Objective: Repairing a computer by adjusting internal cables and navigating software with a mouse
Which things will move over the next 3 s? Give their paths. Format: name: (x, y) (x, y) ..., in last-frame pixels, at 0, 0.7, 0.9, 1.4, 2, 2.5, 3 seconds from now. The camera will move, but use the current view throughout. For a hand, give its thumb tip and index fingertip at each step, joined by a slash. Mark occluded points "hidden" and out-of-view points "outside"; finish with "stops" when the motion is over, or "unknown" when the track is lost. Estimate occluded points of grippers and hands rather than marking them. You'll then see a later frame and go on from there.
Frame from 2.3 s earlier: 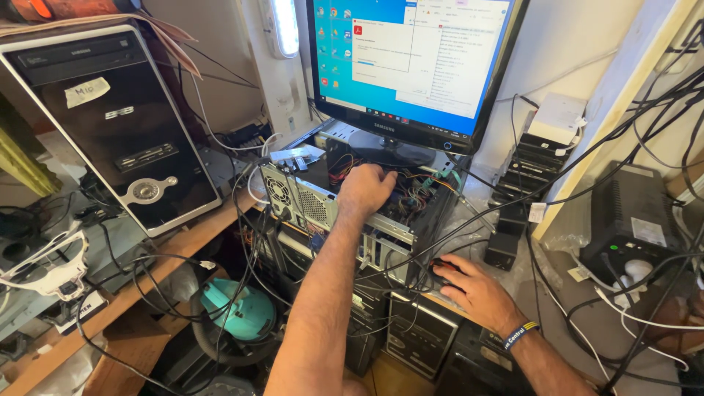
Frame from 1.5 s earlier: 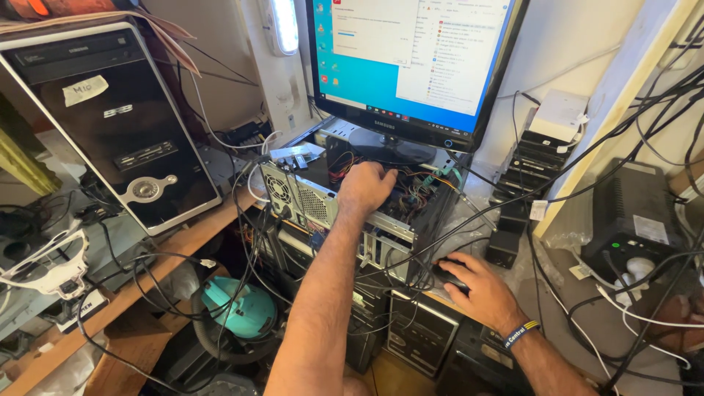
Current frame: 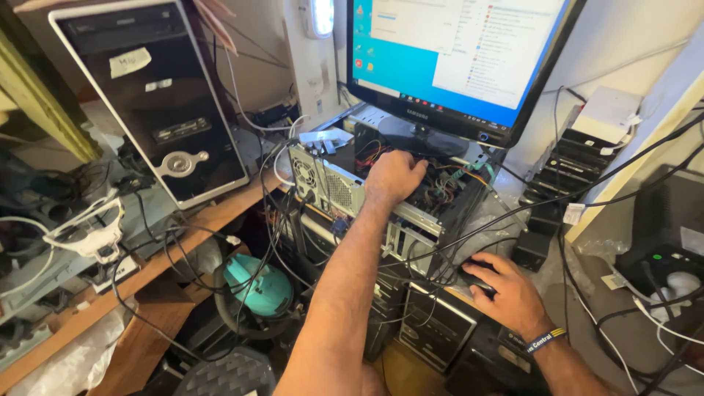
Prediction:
right hand: (477, 287)/(465, 267) (472, 279)/(467, 258) (480, 280)/(473, 256) (477, 281)/(473, 258) (479, 281)/(475, 255) (478, 279)/(469, 261) (477, 280)/(471, 259)

